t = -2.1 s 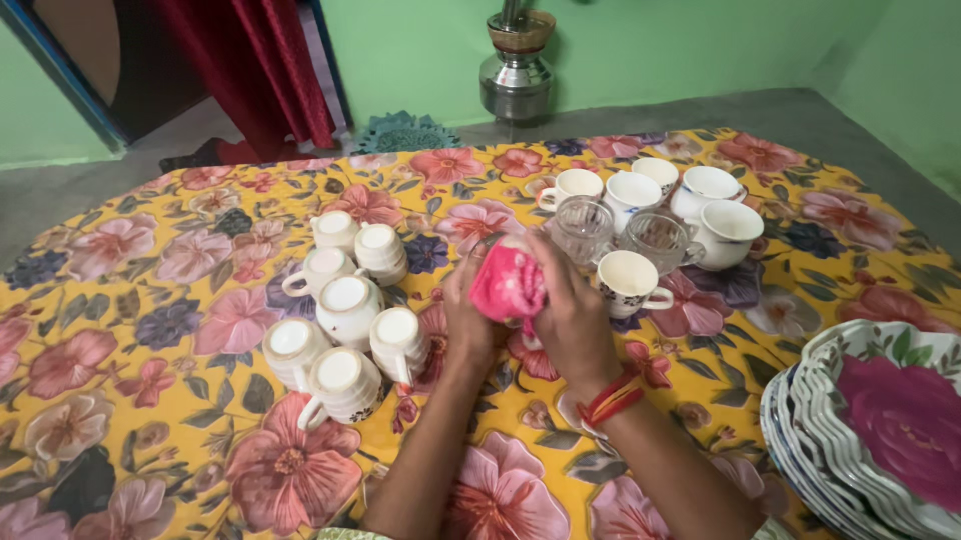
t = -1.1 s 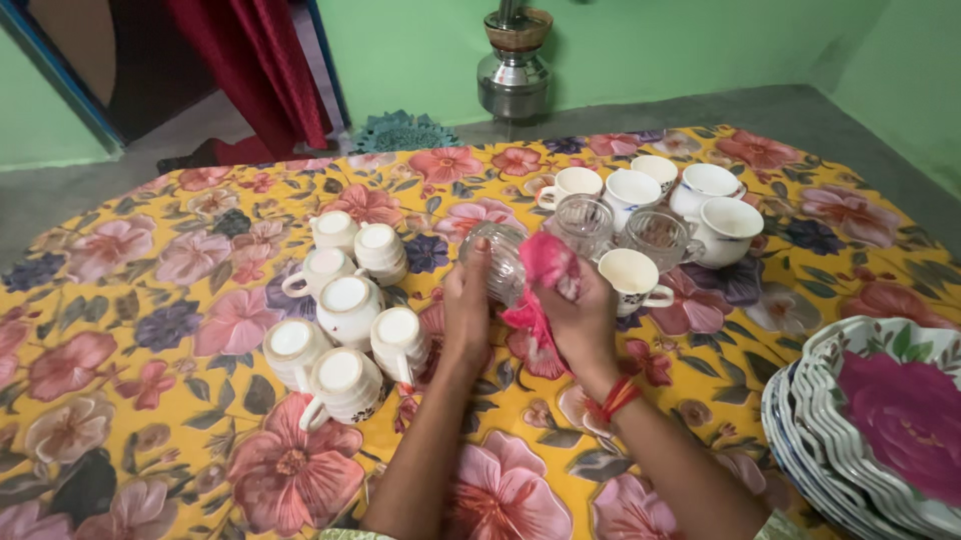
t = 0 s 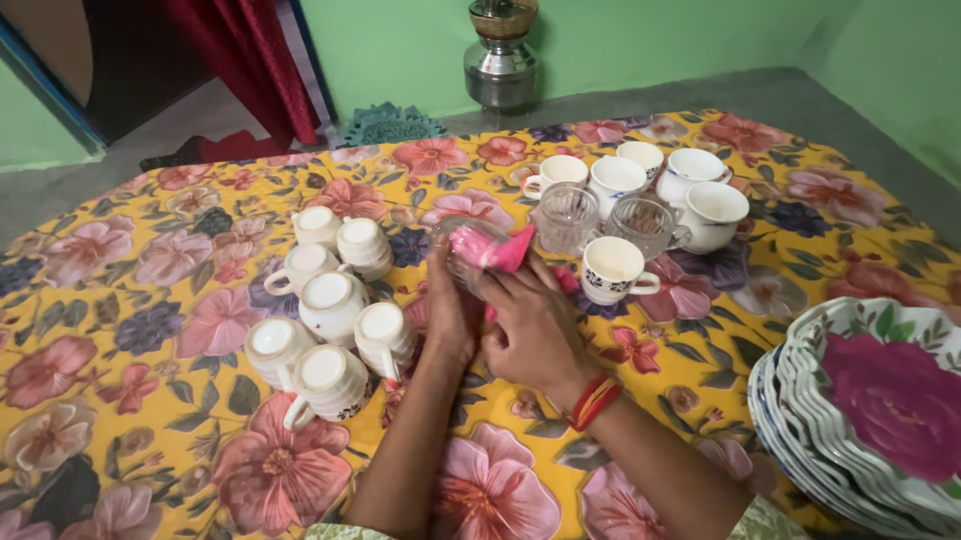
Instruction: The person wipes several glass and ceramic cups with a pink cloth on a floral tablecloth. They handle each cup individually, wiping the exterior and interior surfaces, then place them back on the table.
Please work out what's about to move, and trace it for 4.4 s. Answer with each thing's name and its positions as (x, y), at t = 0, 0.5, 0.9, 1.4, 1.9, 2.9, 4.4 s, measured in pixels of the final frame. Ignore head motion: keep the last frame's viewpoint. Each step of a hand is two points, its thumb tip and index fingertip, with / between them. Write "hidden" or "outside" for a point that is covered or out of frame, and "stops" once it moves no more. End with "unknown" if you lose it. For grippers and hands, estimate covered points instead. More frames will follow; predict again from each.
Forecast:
clear ribbed glass mug: (470, 249) (492, 256) (502, 244) (498, 249) (506, 246) (511, 241) (447, 248)
pink and white cloth: (495, 251) (511, 292) (518, 297) (514, 290) (518, 300) (519, 294) (549, 266)
left hand: (439, 242)/(481, 235) (467, 252)/(483, 251) (468, 244)/(500, 238) (492, 250)/(504, 246) (479, 257)/(489, 229) (482, 253)/(476, 229) (402, 247)/(445, 228)
right hand: (496, 324)/(474, 269) (494, 324)/(486, 270) (500, 304)/(497, 253) (506, 323)/(496, 279) (504, 310)/(502, 246) (495, 301)/(498, 257) (598, 239)/(587, 216)

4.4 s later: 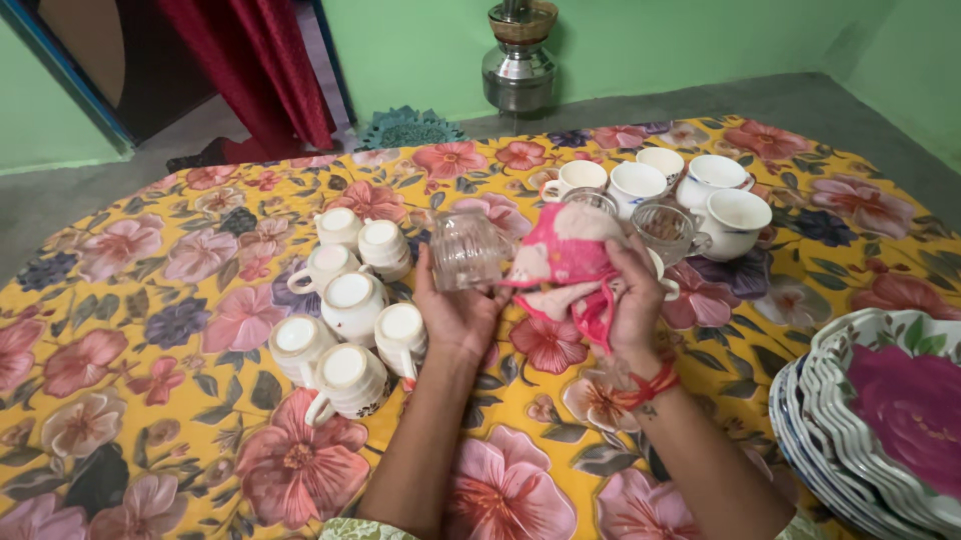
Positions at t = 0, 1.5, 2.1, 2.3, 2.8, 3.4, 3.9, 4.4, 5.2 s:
clear ribbed glass mug: (466, 251) (498, 288) (515, 276) (514, 274) (492, 280) (515, 290) (527, 290) (527, 283) (488, 248)
pink and white cloth: (568, 270) (528, 299) (582, 272) (589, 257) (526, 288) (548, 308) (557, 307) (563, 303) (554, 275)
left hand: (422, 249)/(464, 231) (499, 270)/(508, 251) (483, 260)/(492, 247) (483, 252)/(483, 247) (472, 249)/(489, 253) (492, 261)/(497, 246) (503, 245)/(487, 232) (536, 279)/(512, 246) (508, 259)/(463, 225)
right hand: (618, 244)/(607, 221) (525, 275)/(537, 270) (620, 236)/(630, 231) (614, 246)/(634, 234) (519, 285)/(526, 244) (567, 256)/(546, 257) (590, 263)/(568, 252) (594, 256)/(572, 250) (554, 261)/(583, 241)

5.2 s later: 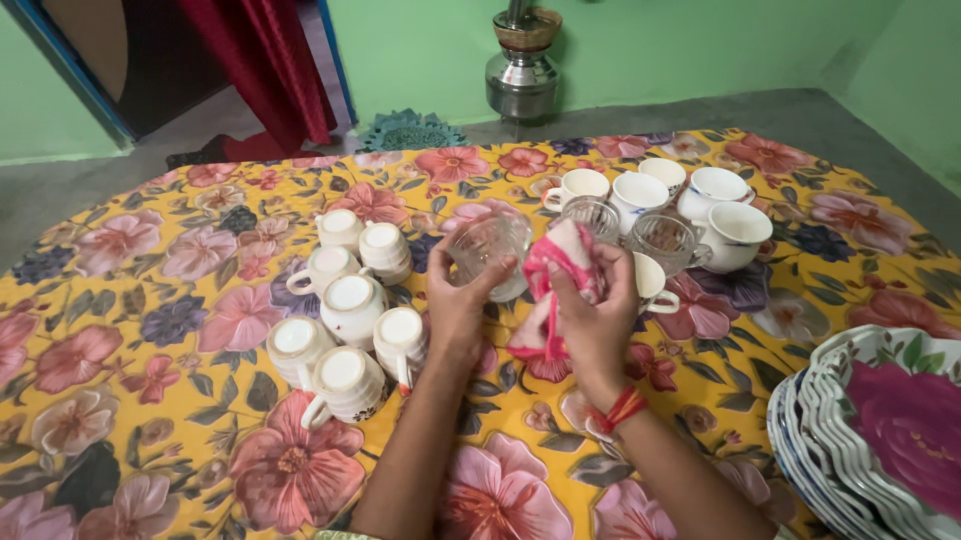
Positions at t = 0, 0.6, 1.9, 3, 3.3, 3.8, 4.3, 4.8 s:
clear ribbed glass mug: (490, 253) (496, 262) (500, 284) (510, 254) (509, 257) (523, 247) (508, 257) (485, 260)
pink and white cloth: (556, 282) (570, 269) (501, 298) (514, 296) (524, 309) (541, 291) (532, 301) (559, 303)
left hand: (510, 265)/(465, 230) (471, 257)/(479, 228) (433, 253)/(486, 248) (491, 251)/(519, 252) (496, 265)/(475, 232) (516, 259)/(520, 240) (505, 268)/(505, 242) (475, 267)/(491, 241)
right hand: (555, 269)/(585, 249) (584, 265)/(619, 239) (496, 350)/(497, 277) (507, 322)/(515, 266) (520, 303)/(525, 254) (531, 304)/(539, 252) (535, 291)/(537, 259) (599, 280)/(588, 267)

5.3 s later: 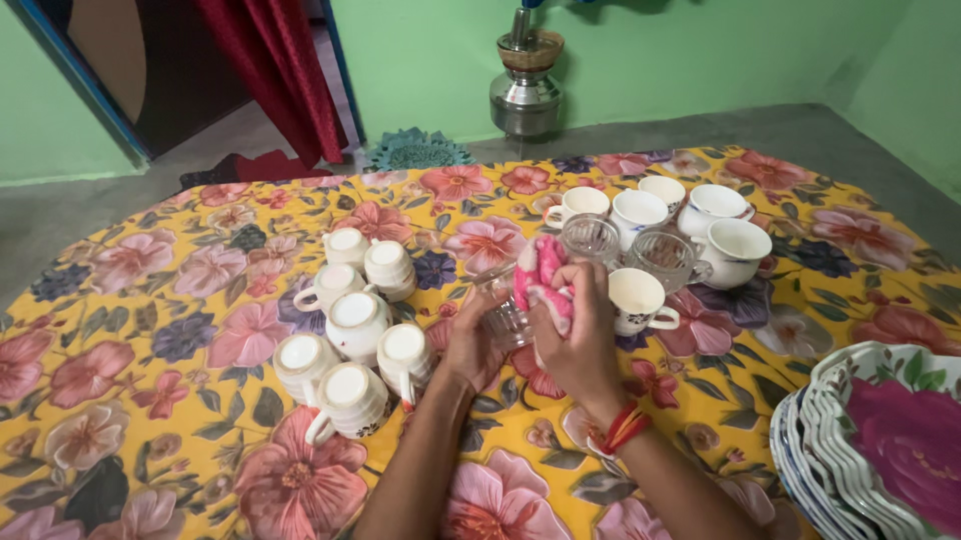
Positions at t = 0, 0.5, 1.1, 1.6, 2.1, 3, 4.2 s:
clear ribbed glass mug: (505, 306) (513, 301) (498, 293) (498, 281) (513, 294) (499, 289) (516, 275)
pink and white cloth: (541, 282) (555, 273) (553, 315) (597, 276) (546, 273) (547, 313) (557, 313)
left hand: (498, 292)/(507, 273) (508, 297)/(508, 268) (472, 280)/(501, 270) (459, 272)/(490, 258) (493, 279)/(516, 272) (449, 274)/(510, 258) (483, 278)/(496, 267)
right hand: (538, 300)/(557, 282) (562, 298)/(572, 261) (566, 297)/(550, 288) (612, 279)/(613, 262) (543, 298)/(555, 253) (536, 308)/(553, 281) (548, 293)/(557, 285)

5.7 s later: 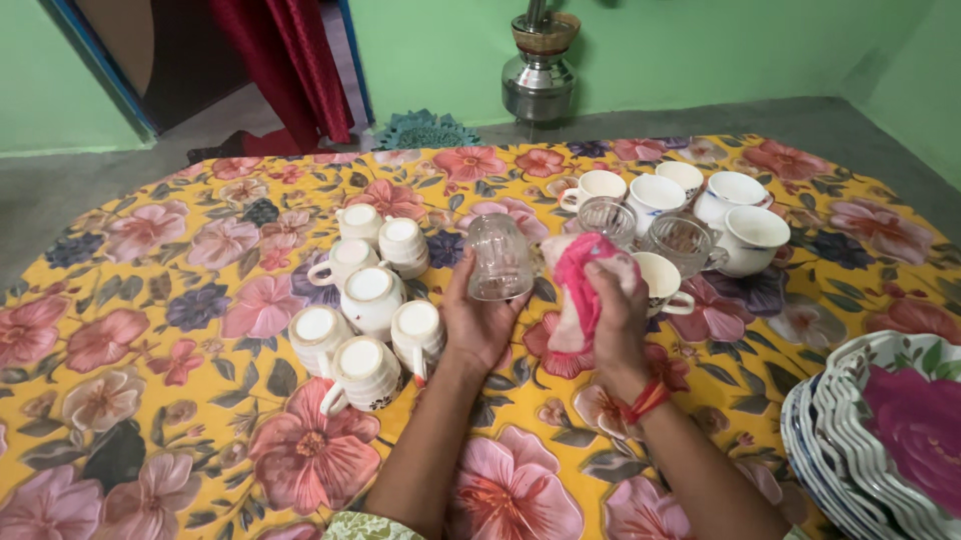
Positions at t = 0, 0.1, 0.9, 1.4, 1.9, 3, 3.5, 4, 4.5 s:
clear ribbed glass mug: (497, 256) (505, 258) (516, 278) (506, 272) (533, 277) (550, 272) (515, 269) (521, 274) (527, 263)
pink and white cloth: (583, 285) (586, 282) (570, 274) (555, 303) (602, 273) (566, 293) (524, 311) (518, 306) (531, 301)
left hand: (467, 254)/(493, 238) (479, 255)/(503, 237) (491, 265)/(510, 252) (475, 255)/(476, 234) (570, 296)/(505, 209) (554, 309)/(525, 209) (477, 251)/(498, 229) (495, 284)/(501, 226) (498, 279)/(493, 227)
right hand: (594, 267)/(587, 270) (601, 265)/(592, 266) (565, 276)/(572, 238) (554, 312)/(554, 299) (602, 264)/(629, 245) (559, 302)/(559, 280) (531, 327)/(519, 291) (512, 332)/(513, 295) (522, 312)/(522, 280)

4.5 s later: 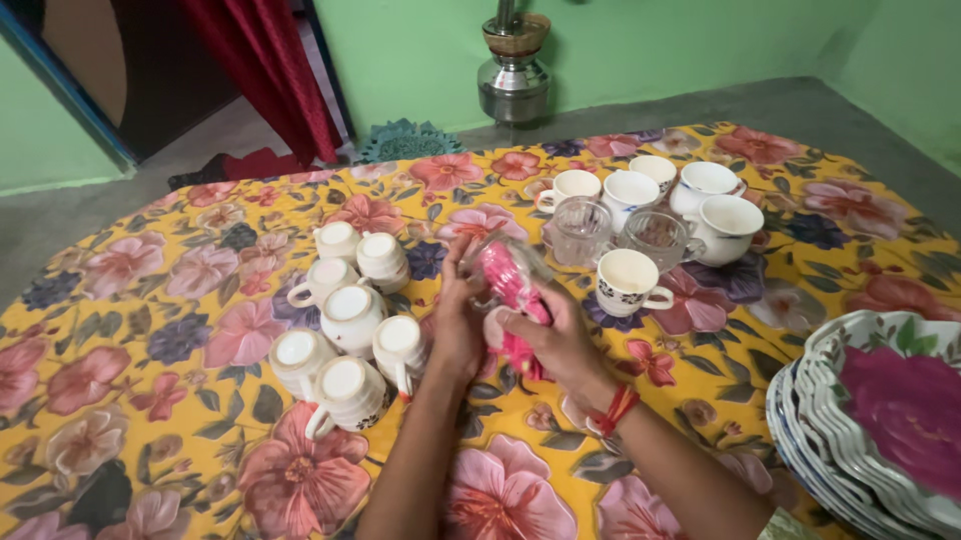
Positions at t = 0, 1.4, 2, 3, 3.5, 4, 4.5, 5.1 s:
clear ribbed glass mug: (506, 268) (506, 265) (511, 265) (490, 268) (477, 271) (502, 283) stops
pink and white cloth: (514, 306) (513, 316) (519, 329) (523, 337) (526, 291) (547, 288) (554, 274) (556, 282)
left hand: (478, 287)/(470, 234) (481, 272)/(490, 245) (497, 277)/(504, 270) (466, 262)/(491, 258) (487, 273)/(466, 256) (519, 285)/(495, 268) (526, 293)/(481, 236) (534, 324)/(498, 240)
right hand: (504, 318)/(503, 286) (508, 313)/(505, 279) (502, 318)/(506, 286) (500, 315)/(504, 294) (506, 307)/(535, 285) (548, 272)/(562, 260) (546, 274)/(562, 259) (557, 270)/(564, 257)

